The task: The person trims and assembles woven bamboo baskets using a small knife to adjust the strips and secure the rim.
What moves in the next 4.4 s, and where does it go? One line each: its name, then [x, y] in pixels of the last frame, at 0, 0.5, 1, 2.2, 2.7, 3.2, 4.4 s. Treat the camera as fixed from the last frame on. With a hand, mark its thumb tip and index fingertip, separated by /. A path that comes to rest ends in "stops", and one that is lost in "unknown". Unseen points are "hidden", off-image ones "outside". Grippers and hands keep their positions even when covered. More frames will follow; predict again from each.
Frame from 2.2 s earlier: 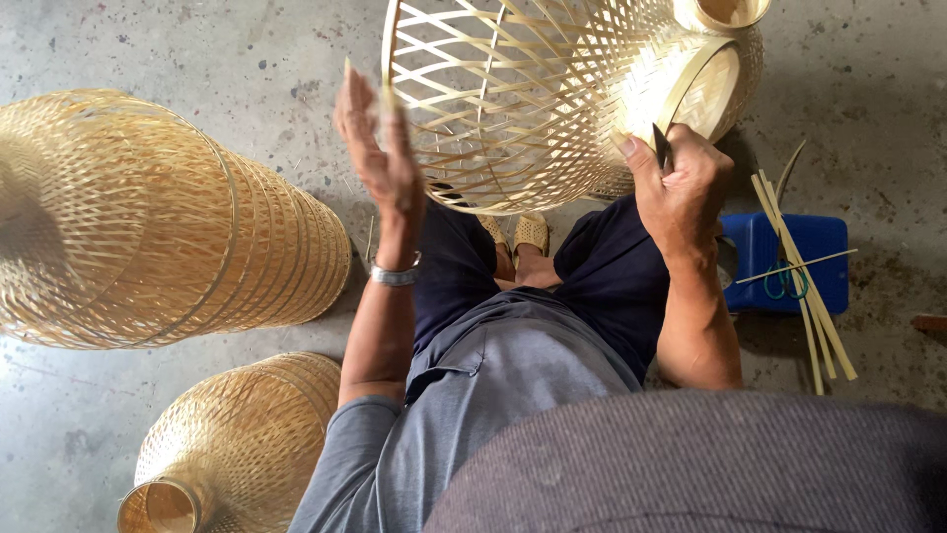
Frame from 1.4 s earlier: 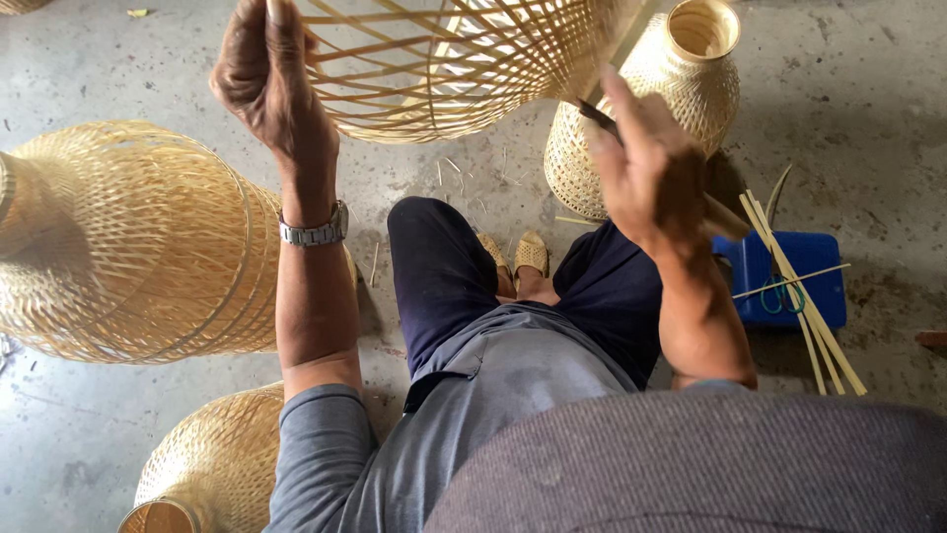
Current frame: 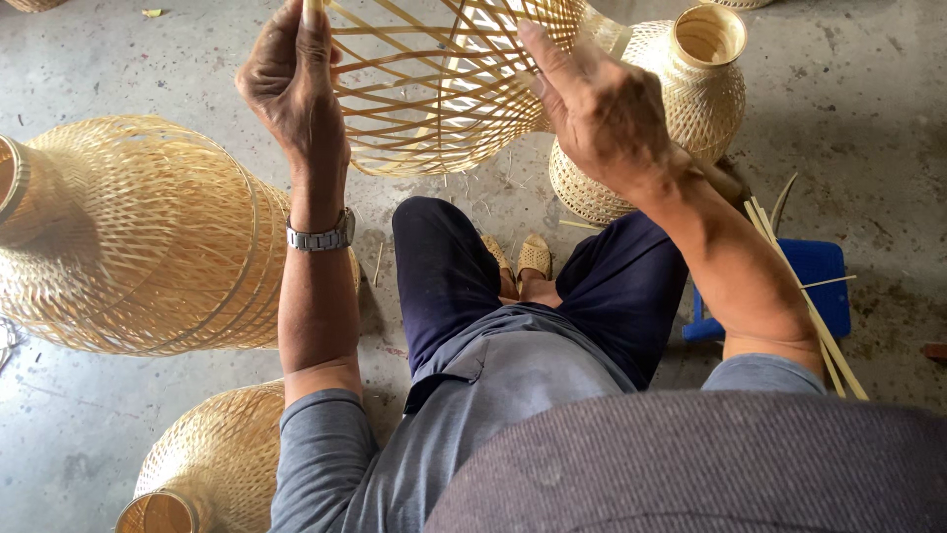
open-weave flared bamboo basket: [451, 71] [450, 76] [449, 75] [466, 97] [438, 74] [459, 79] [428, 73]
knife with wooden handle: [673, 155] [642, 140] [627, 148] [683, 96] [703, 57] [632, 140] [603, 150]
left hand: [314, 15]/outside [313, 22]/[317, 2] [316, 22]/outside [358, 22]/[362, 4] [282, 16]/[295, 7] [285, 75]/[287, 57] [289, 114]/[266, 81]
right hand: [531, 83]/[533, 23] [517, 76]/[505, 28] [500, 99]/[510, 30] [537, 111]/[494, 91] [669, 51]/[681, 53] [597, 139]/[605, 102] [499, 103]/[532, 35]

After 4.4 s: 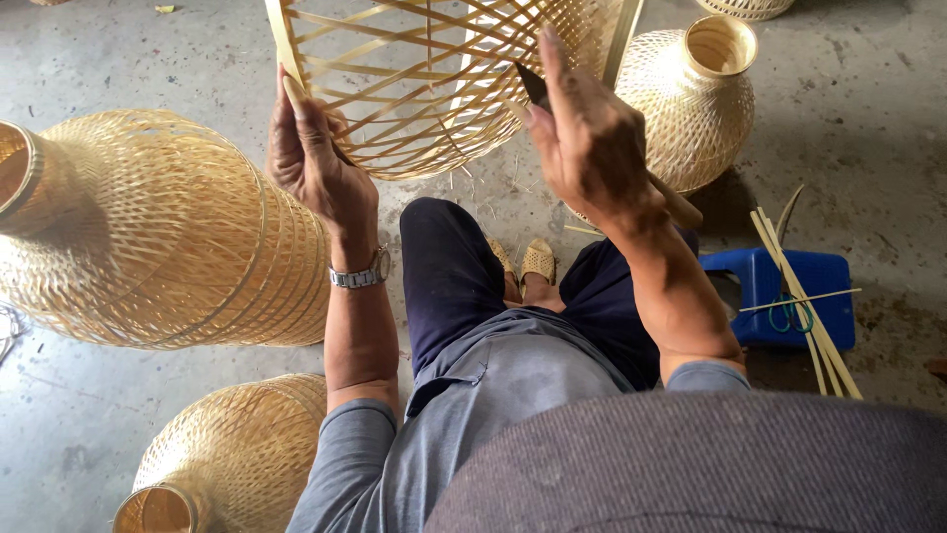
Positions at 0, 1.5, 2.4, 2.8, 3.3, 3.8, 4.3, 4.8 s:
open-weave flared bamboo basket: [444, 74] [431, 80] [466, 112] [457, 141] [457, 156] [459, 184] [460, 180] [483, 161]
knife with wooden handle: [614, 155] [653, 100] [639, 75] [624, 80] [612, 95] [609, 120] [611, 124] [638, 141]
left hand: [306, 108]/[285, 75] [290, 128]/[276, 98] [428, 158]/[435, 141] [429, 169]/[460, 142] [439, 173]/[459, 142] [424, 162]/[465, 144] [478, 182]/[480, 162] [430, 170]/[450, 155]
right hand: [513, 106]/[549, 40] [615, 57]/[628, 39] [590, 61]/[596, 71] [573, 82]/[583, 85] [564, 99]/[573, 102] [563, 127]/[570, 133] [564, 130]/[573, 138] [601, 134]/[606, 144]

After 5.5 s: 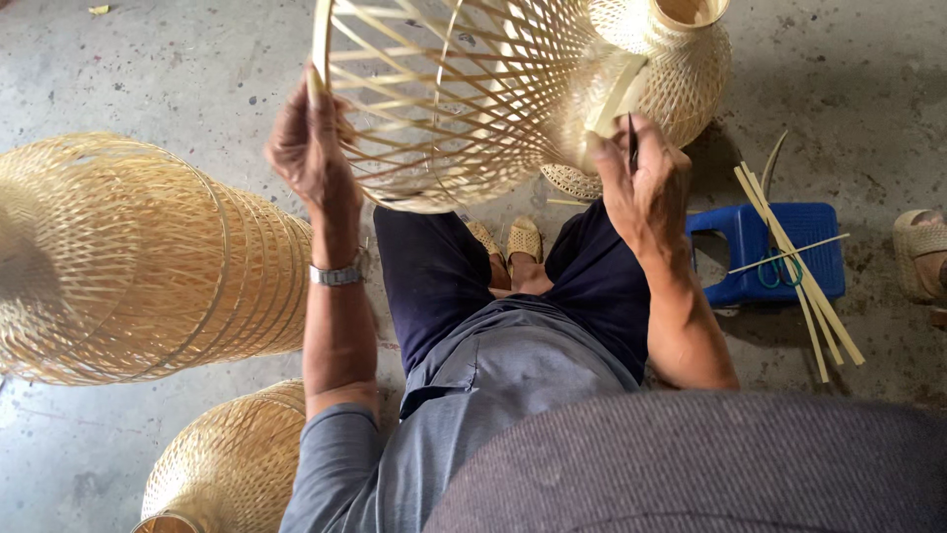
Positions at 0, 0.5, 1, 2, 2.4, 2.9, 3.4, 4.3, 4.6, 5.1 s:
open-weave flared bamboo basket: [473, 96] [382, 77] [377, 78] [366, 80] [362, 83] [372, 97] [363, 76] [409, 81] [460, 88] [501, 91]
knife with wooden handle: [633, 151] [625, 157] [613, 141] [596, 139] [589, 143] [608, 97] [614, 197] [575, 105] [613, 84] [643, 108]
left hand: [314, 95]/[317, 78] [209, 39]/[195, 7] [198, 33]/[194, 3] [191, 36]/[198, 11] [182, 32]/[203, 15] [187, 30]/[223, 43] [188, 47]/[180, 20] [261, 129]/[268, 110] [304, 142]/[303, 112] [344, 102]/[347, 67]
right hand: [606, 131]/[622, 119] [501, 105]/[508, 41] [477, 91]/[485, 10] [468, 83]/[469, 12] [464, 80]/[451, 22] [492, 64]/[444, 36] [497, 125]/[482, 89] [528, 82]/[547, 96] [570, 68]/[586, 93] [599, 89]/[608, 94]

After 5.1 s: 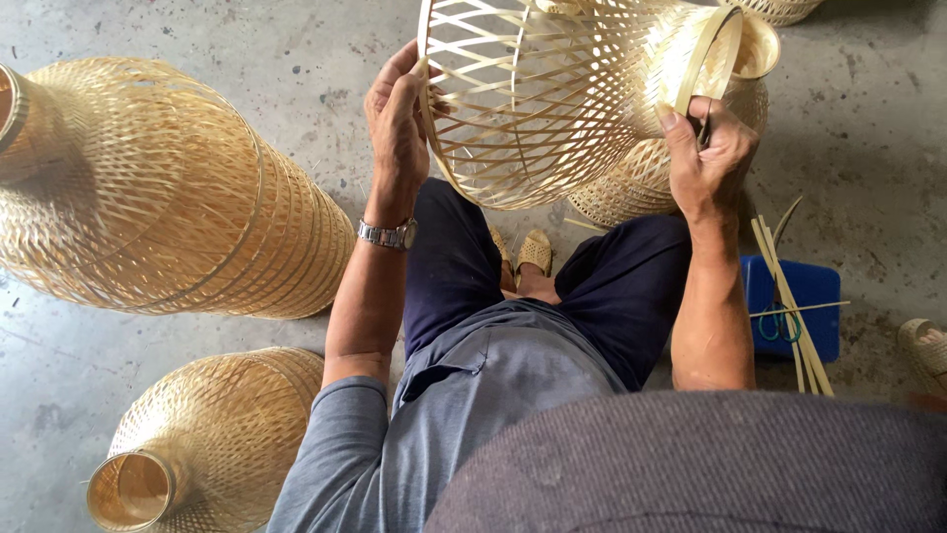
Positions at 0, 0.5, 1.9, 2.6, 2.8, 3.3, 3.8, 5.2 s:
open-weave flared bamboo basket: [570, 92] [555, 97] [553, 117] [547, 98] [542, 95] [548, 72] [587, 71] [650, 137]
knife with wooden handle: [704, 133] [688, 134] [698, 96] [674, 172] [657, 191] [641, 189] [632, 198] hidden
left hand: [414, 74]/[423, 41] [414, 76]/[418, 51] [431, 142]/[494, 124] [392, 101]/[421, 99] [405, 109]/[418, 106] [407, 112]/[420, 93] [437, 105]/[440, 79] [342, 47]/[309, 36]
right hand: [666, 107]/[672, 114] [653, 108]/[662, 128] [661, 90]/[663, 93] [648, 147]/[657, 160] [622, 178]/[641, 188] [649, 135]/[650, 165] [682, 135]/[670, 155] [653, 155]/[639, 161]

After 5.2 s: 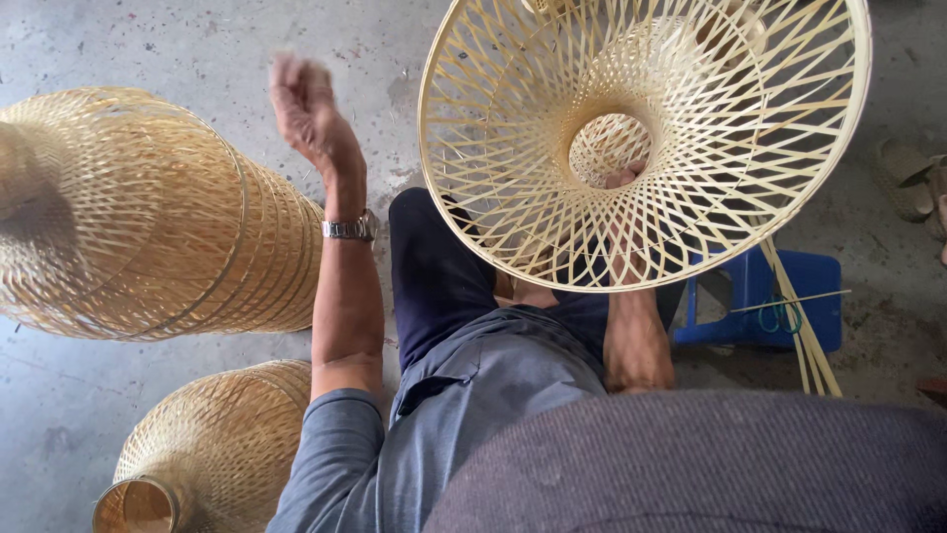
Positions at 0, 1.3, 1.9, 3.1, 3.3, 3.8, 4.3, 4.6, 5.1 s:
open-weave flared bamboo basket: [636, 141] [585, 99] [581, 104] [515, 91] [508, 89] [562, 84] [557, 104] [557, 118] [554, 122]
knife with wooden handle: hidden hidden hidden [665, 165] [662, 151] [712, 140] [717, 142] [713, 139] [712, 135]
left hand: [320, 69]/[286, 59] [380, 129]/[363, 90] [382, 124]/[369, 91] [371, 70]/[379, 47] [369, 122]/[377, 100] [441, 121]/[433, 106] [476, 136]/[466, 114] [476, 143]/[466, 127] [479, 147]/[485, 135]
right hand: [640, 159]/[627, 165] [654, 59]/[638, 70] [664, 66]/[648, 79] [630, 150]/[634, 145] [617, 136]/[634, 153] [619, 120]/[643, 133] [613, 136]/[640, 135] [611, 145]/[639, 135] [598, 154]/[635, 141]

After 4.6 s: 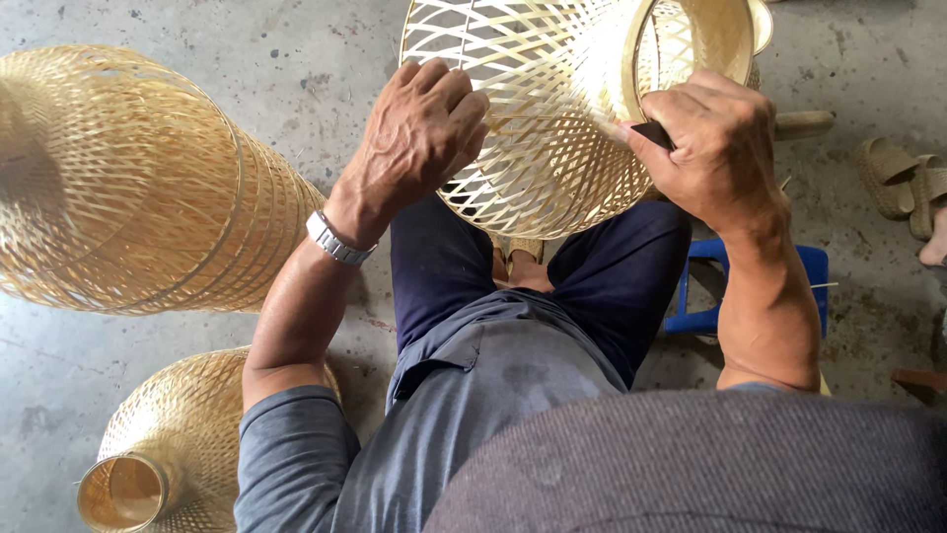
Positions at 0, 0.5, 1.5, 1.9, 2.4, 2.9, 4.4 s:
open-weave flared bamboo basket: [570, 101] [568, 105] [558, 119] [563, 118] [565, 103] [571, 100] [558, 75]
knife with wooden handle: [728, 129] [728, 124] [725, 132] [718, 129] [737, 117] [711, 127] [675, 122]
left hand: [485, 125]/[476, 107] [488, 129]/[496, 116] [477, 146]/[492, 133] [492, 139]/[497, 131] [417, 119]/[393, 91] [410, 111]/[420, 97] [459, 92]/[419, 48]
right hand: [623, 131]/[653, 122] [610, 140]/[650, 128] [616, 148]/[645, 139] [618, 140]/[643, 131] [648, 120]/[674, 118] [669, 118]/[698, 132] [632, 102]/[656, 134]

